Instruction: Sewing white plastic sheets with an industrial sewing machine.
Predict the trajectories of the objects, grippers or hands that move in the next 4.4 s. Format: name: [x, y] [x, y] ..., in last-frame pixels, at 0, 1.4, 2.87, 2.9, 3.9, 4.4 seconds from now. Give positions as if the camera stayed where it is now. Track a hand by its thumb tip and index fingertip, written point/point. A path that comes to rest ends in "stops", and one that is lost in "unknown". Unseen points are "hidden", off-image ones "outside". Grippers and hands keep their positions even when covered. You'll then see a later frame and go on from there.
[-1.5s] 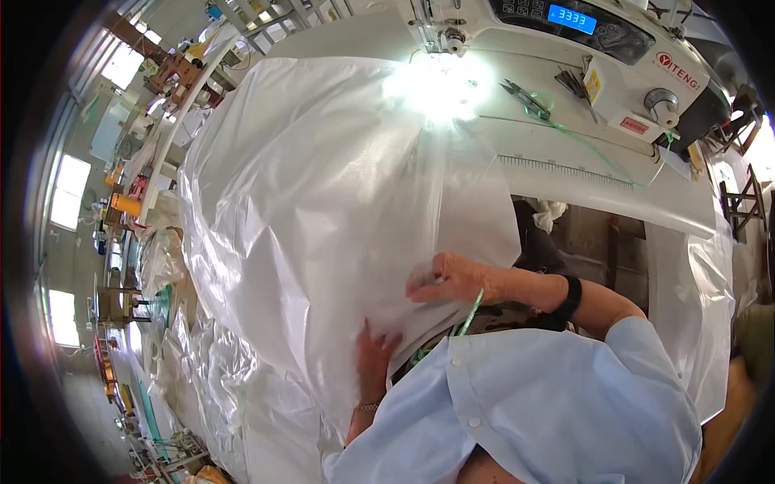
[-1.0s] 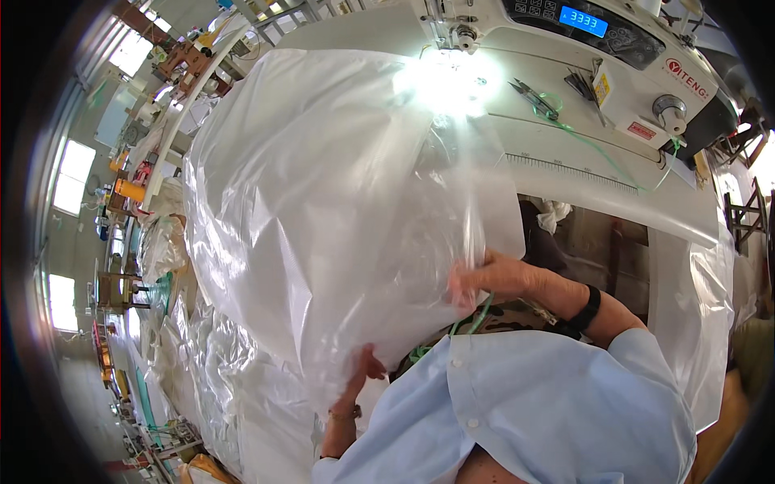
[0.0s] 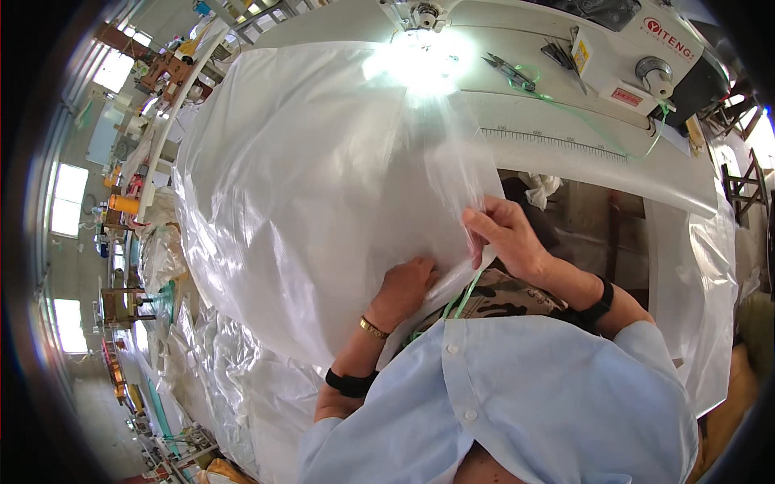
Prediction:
large white translucent plastic sheet: [333, 200] [328, 206] [339, 173] [338, 174] [357, 183] [343, 184]
left hand: [427, 269]/[432, 257] [301, 257]/[301, 252] [389, 240]/[376, 244] [397, 252]/[380, 255] [432, 190]/[423, 199] [438, 190]/[432, 197]
right hand: [464, 218]/[466, 234] [345, 274]/[342, 249] [391, 261]/[393, 249] [400, 247]/[400, 237] [496, 205]/[499, 193] [476, 218]/[485, 222]

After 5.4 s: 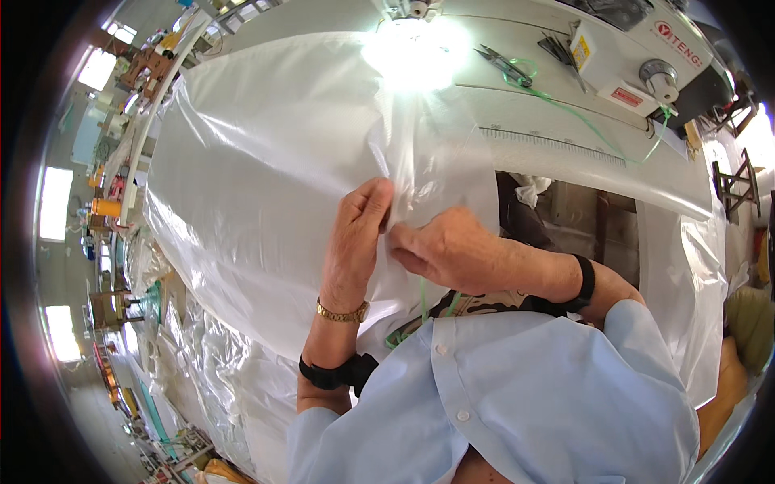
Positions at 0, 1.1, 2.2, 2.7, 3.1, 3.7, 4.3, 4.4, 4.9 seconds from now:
large white translucent plastic sheet: [315, 181] [308, 180] [303, 179] [301, 182] [284, 177] [275, 160] [275, 144] [269, 148] [267, 169]
left hand: [398, 190]/[403, 199] [364, 175]/[368, 189] [370, 176]/[373, 182] [371, 169]/[379, 175] [376, 180]/[381, 186] [344, 167]/[331, 181] [339, 205]/[343, 202] [347, 221]/[352, 217] [366, 222]/[367, 208]
right hand: [403, 256]/[406, 248] [346, 195]/[341, 207] [467, 168]/[474, 156] [438, 209]/[456, 213] [384, 236]/[407, 230] [386, 189]/[390, 188] [310, 210]/[303, 202] [333, 226]/[328, 221] [417, 72]/[412, 71]

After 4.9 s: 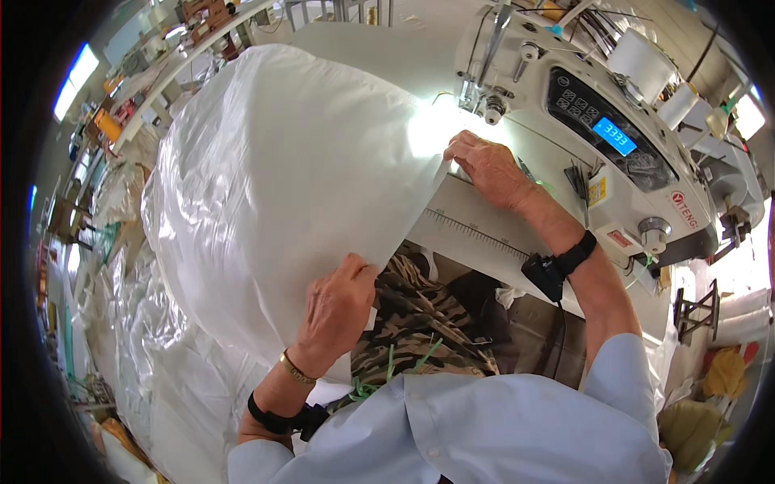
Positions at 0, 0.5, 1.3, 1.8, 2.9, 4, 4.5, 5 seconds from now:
large white translucent plastic sheet: [291, 194] [283, 196] [289, 189] [293, 195] [305, 199] [317, 167] [308, 175] [287, 193]
left hand: [367, 284]/[372, 272] [378, 293]/[389, 259] [378, 262]/[377, 254] [376, 273]/[387, 251] [417, 283]/[430, 265] [432, 169]/[429, 171] [360, 207]/[358, 173] [339, 175]/[337, 143]
right hand: [457, 160]/[453, 158] [447, 155]/[450, 151] [451, 157]/[450, 154] [449, 158]/[449, 149] [448, 173]/[460, 155] [452, 175]/[449, 158] [459, 173]/[457, 153] [451, 236]/[452, 220]

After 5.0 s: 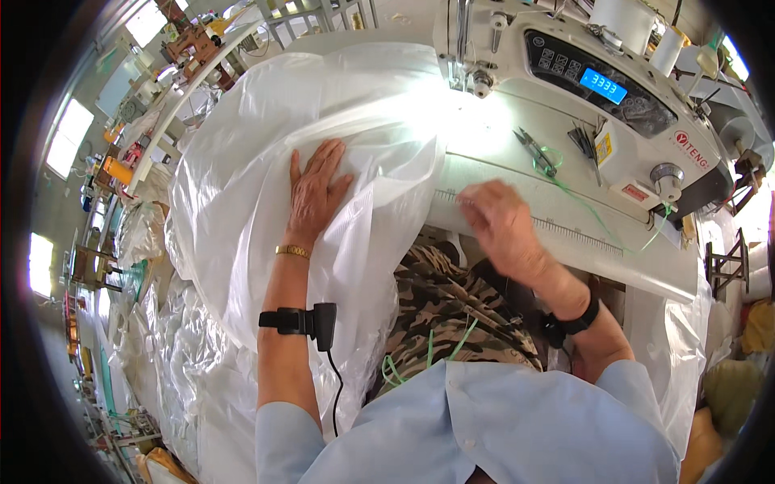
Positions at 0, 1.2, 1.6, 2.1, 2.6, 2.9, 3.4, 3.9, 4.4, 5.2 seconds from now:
large white translucent plastic sheet: [303, 200] [314, 199] [311, 198] [312, 198] [311, 204] [318, 207] [361, 224] [358, 221] hidden hidden
right hand: [466, 214]/[465, 198] [403, 294]/[401, 277] [412, 278]/[408, 273] [425, 278]/[416, 268] [416, 281]/[413, 275] [418, 308]/[416, 301] [502, 365]/[485, 352] outside outside [634, 461]/outside

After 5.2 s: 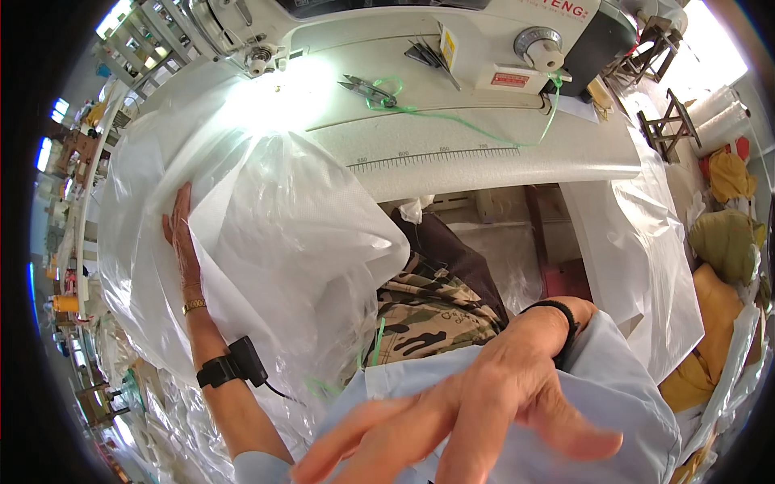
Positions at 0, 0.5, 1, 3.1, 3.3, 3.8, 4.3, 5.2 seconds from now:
large white translucent plastic sheet: hidden hidden hidden [227, 274] [226, 273] [231, 261] [237, 271] [227, 290]
right hand: [609, 432]/outside [536, 182]/[387, 191] [505, 194]/[446, 204] [353, 257]/[357, 260] [338, 252]/[341, 249] [336, 303]/[336, 309] [344, 316]/[339, 311] [339, 361]/[346, 353]

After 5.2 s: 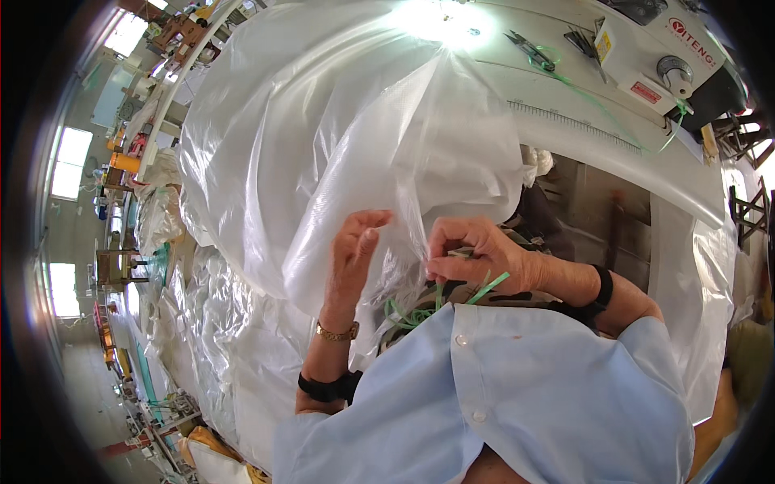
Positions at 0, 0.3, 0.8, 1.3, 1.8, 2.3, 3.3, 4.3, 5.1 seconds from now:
large white translucent plastic sheet: [345, 163] [343, 162] [338, 166] [325, 203] [273, 257] [198, 267] [231, 231] [146, 196] [207, 181]
left hand: [376, 228]/[381, 223] [381, 230]/[386, 236] [341, 314]/[344, 315] [250, 359]/[253, 362] [140, 337]/[141, 335] unknown
right hand: [430, 271]/[438, 267] [407, 305]/[412, 295] [399, 188]/[400, 196] [461, 157]/[462, 173] [379, 254]/[374, 233] [206, 68]/[208, 79] outside unknown

